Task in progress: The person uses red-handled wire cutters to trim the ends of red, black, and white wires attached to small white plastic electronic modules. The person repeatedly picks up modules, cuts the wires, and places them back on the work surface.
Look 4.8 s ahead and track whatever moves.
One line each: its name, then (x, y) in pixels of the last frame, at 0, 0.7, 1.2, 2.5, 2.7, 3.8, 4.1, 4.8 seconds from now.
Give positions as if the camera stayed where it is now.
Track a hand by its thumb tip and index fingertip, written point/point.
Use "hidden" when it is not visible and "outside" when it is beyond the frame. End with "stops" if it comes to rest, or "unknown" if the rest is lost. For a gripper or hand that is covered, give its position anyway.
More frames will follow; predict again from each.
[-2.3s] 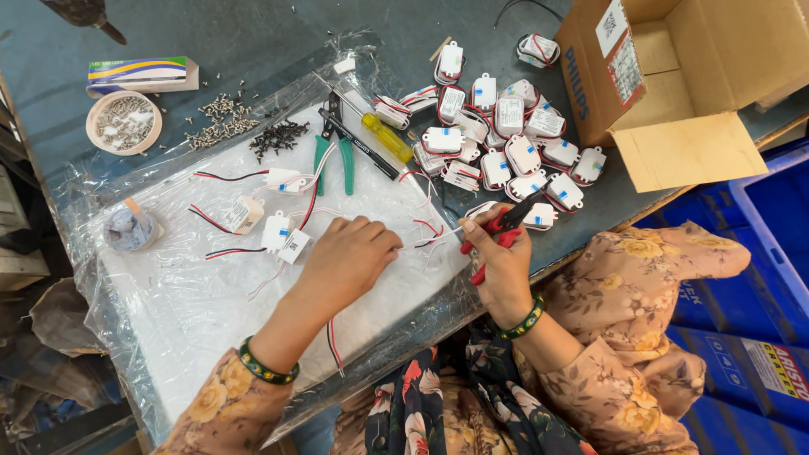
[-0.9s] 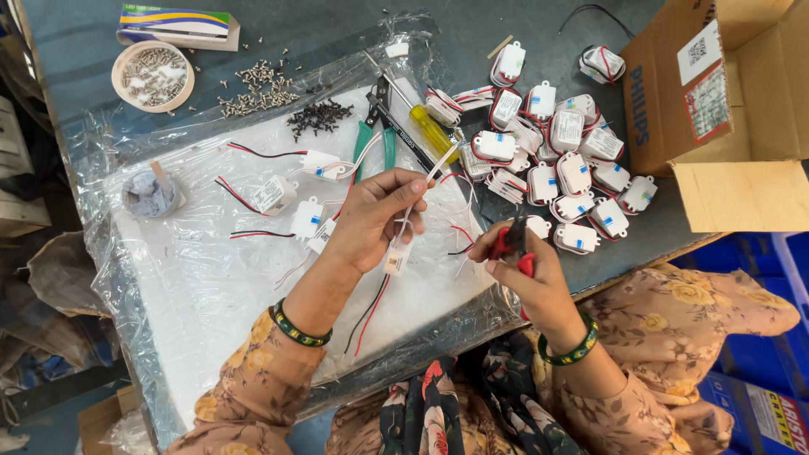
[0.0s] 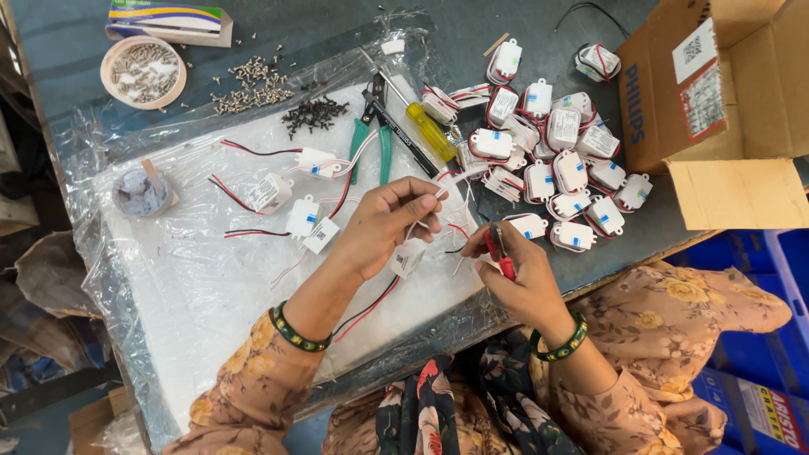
red-handled wire cutters: (499, 255) (518, 240) (491, 254) (475, 240) (484, 235) (488, 263) (502, 262) (521, 201)
left hand: (429, 199)/(440, 198) (438, 206)/(447, 208) (450, 221)/(457, 225) (441, 215)/(443, 221) (435, 204)/(441, 207) (408, 191)/(404, 171) (485, 269)/(481, 240) (437, 212)/(465, 218)
right hand: (485, 267)/(476, 248) (485, 249)/(489, 238) (475, 262)/(475, 232) (460, 264)/(474, 256) (461, 256)/(470, 250) (467, 277)/(461, 267) (481, 274)/(476, 267) (498, 210)/(494, 203)

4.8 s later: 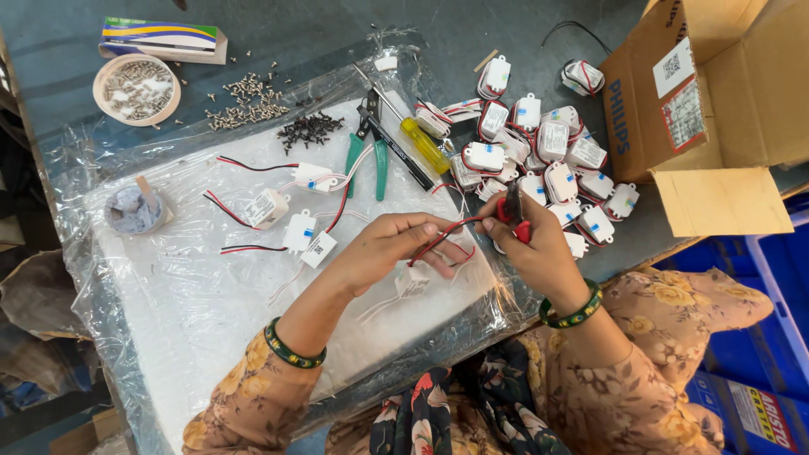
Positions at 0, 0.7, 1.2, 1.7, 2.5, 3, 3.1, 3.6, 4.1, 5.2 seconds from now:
red-handled wire cutters: (513, 215) (508, 223) (514, 256) (489, 268) (478, 263) (492, 254) (492, 254) (498, 258) (601, 259) (578, 269)
white wired module: (411, 279) (403, 293) (403, 282) hidden hidden (378, 260) (369, 253) (350, 259) stops
white wired module: (519, 237) (519, 237) (519, 237) (519, 237) (519, 237) (519, 237) (519, 237) (519, 237) (519, 237) (500, 249)
left hand: (432, 228)/(459, 233) (444, 239)/(458, 246) (440, 229)/(451, 228) (450, 247)/(456, 245) (447, 247)/(449, 247) (405, 202)/(414, 205) (378, 188)/(387, 191) (319, 152)/(303, 110) (392, 242)/(396, 210) (503, 260)/(491, 230)
right hand: (491, 224)/(487, 217) (482, 230)/(486, 223) (496, 266)/(491, 257) (482, 282)/(468, 264) (461, 283)/(470, 273) (470, 273)/(472, 269) (473, 272)/(472, 269) (480, 271)/(479, 275) (584, 267)/(573, 253) (541, 278)/(549, 266)

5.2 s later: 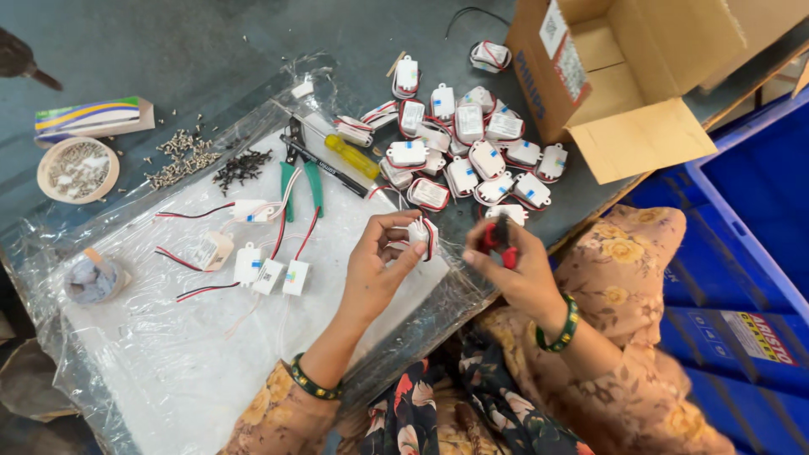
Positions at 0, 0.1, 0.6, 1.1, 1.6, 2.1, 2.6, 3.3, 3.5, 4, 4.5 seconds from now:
red-handled wire cutters: (499, 240) (473, 235) (462, 238) (475, 228) (512, 205) (536, 200) (532, 197) (476, 232) (470, 241) (463, 247) (471, 240)
white wired module: (421, 238) (419, 238) (415, 247) (434, 254) (426, 229) (437, 219) (432, 231) hidden hidden hidden (415, 254)
left hand: (424, 247)/(412, 222) (422, 248)/(405, 226) (420, 266)/(407, 227) (422, 270)/(415, 248) (397, 246)/(390, 240) (381, 245)/(384, 244) (357, 283)/(368, 288) (421, 287)/(410, 260) (444, 249)/(431, 230) (437, 232)/(435, 211) (443, 261)/(419, 212)
right hand: (468, 256)/(474, 243) (443, 251)/(452, 235) (437, 245)/(438, 234) (450, 242)/(452, 229) (497, 203)/(502, 189) (519, 194)/(531, 178) (512, 195)/(524, 178) (449, 239)/(459, 223) (443, 246)/(452, 232) (435, 253)/(448, 242) (441, 247)/(452, 235)

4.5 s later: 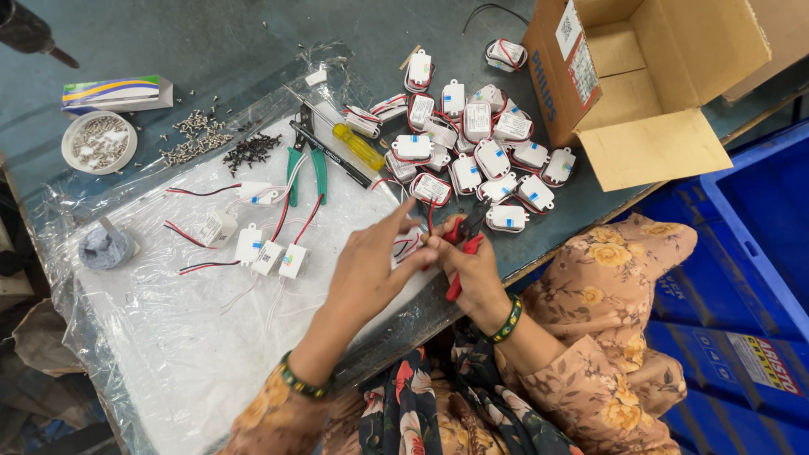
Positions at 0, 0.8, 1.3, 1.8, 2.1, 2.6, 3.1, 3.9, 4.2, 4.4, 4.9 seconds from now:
red-handled wire cutters: (465, 235) (444, 254) (439, 249) (449, 243) (469, 218) (488, 214) (481, 217) (448, 251) (445, 253) stops
left hand: (432, 253)/(413, 204) (425, 241)/(418, 220) (397, 223)/(402, 224) (383, 221)/(392, 219) (398, 232)/(405, 231) (390, 225)/(409, 230) (405, 238)/(411, 249) (396, 230)/(406, 223) (401, 236)/(410, 227) (403, 238)/(411, 228) (406, 241)/(408, 239)
right hand: (435, 240)/(447, 229) (422, 252)/(432, 236) (422, 249)/(413, 240) (422, 258)/(429, 248) (432, 229)/(447, 214) (448, 214)/(472, 206) (445, 221)/(466, 212) (430, 270)/(429, 257) (438, 262)/(438, 234) (439, 263)/(439, 233) (430, 269)/(438, 254)

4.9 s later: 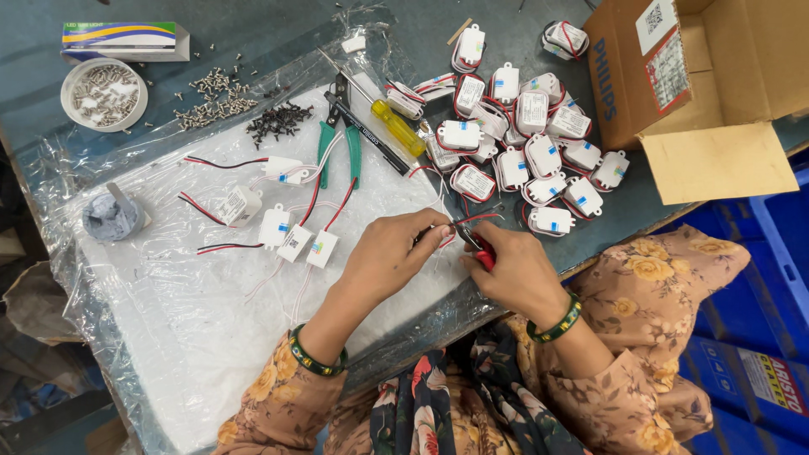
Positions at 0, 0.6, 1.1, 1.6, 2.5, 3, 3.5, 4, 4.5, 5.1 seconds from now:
red-handled wire cutters: (478, 248) (487, 216) (462, 253) (493, 237) (506, 219) (519, 122) (631, 91) (513, 218) (552, 194) (487, 245)
white wired module: hidden (391, 251) (398, 210) (389, 193) (387, 195) (414, 205) (454, 219) (415, 296) (407, 283) hidden
left hand: (446, 230)/(446, 227) (405, 182)/(418, 191) (319, 157)/(328, 155) (300, 153)/(310, 151) (451, 234)/(458, 219) (438, 155)/(434, 167) (530, 123)/(531, 148) (466, 232)/(480, 256) (445, 209)/(463, 224) (454, 218)/(461, 237)
right hand: (465, 260)/(475, 244) (462, 238)/(470, 236) (437, 272)/(438, 270) (470, 245)/(466, 246) (479, 225)/(477, 219) (475, 138)/(485, 134) (565, 107)/(576, 98) (492, 233)/(490, 226) (523, 202)/(522, 198) (480, 255)/(473, 225)

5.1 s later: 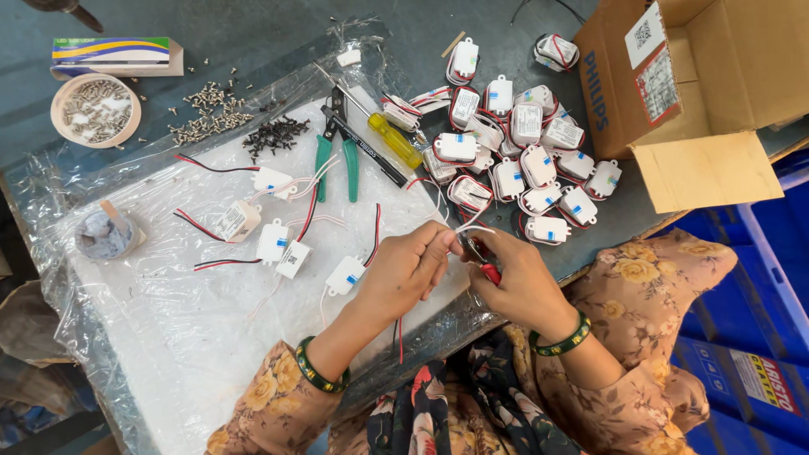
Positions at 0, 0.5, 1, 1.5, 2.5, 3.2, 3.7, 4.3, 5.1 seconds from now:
red-handled wire cutters: (482, 262) (483, 265) (471, 257) (482, 228) (554, 252) (512, 264) (548, 258) (587, 246) (487, 232)
white wired module: (345, 274) (345, 274) (345, 274) (345, 274) (345, 274) (343, 273) (311, 268) (274, 261) (274, 261)
white wired module: hidden hidden hidden (412, 289) hidden (227, 254) stops
white wired module: (470, 193) (470, 193) (470, 193) (470, 193) (470, 193) (470, 193) (470, 193) (474, 189) (425, 231)
left hand: (449, 236)/(456, 254) (452, 241)/(459, 259) (440, 232)/(443, 252) (417, 207)/(433, 223) (228, 191)/(231, 178) (358, 281)/(344, 244) (300, 261)/(292, 234) (468, 202)/(476, 168) (427, 244)/(414, 228)
right hand: (475, 271)/(468, 241) (468, 274)/(466, 246) (456, 274)/(466, 261) (466, 249)/(475, 256) (535, 260)/(528, 252) (490, 273)/(494, 267) (519, 267)/(519, 257) (559, 251)/(559, 246) (449, 237)/(459, 220)

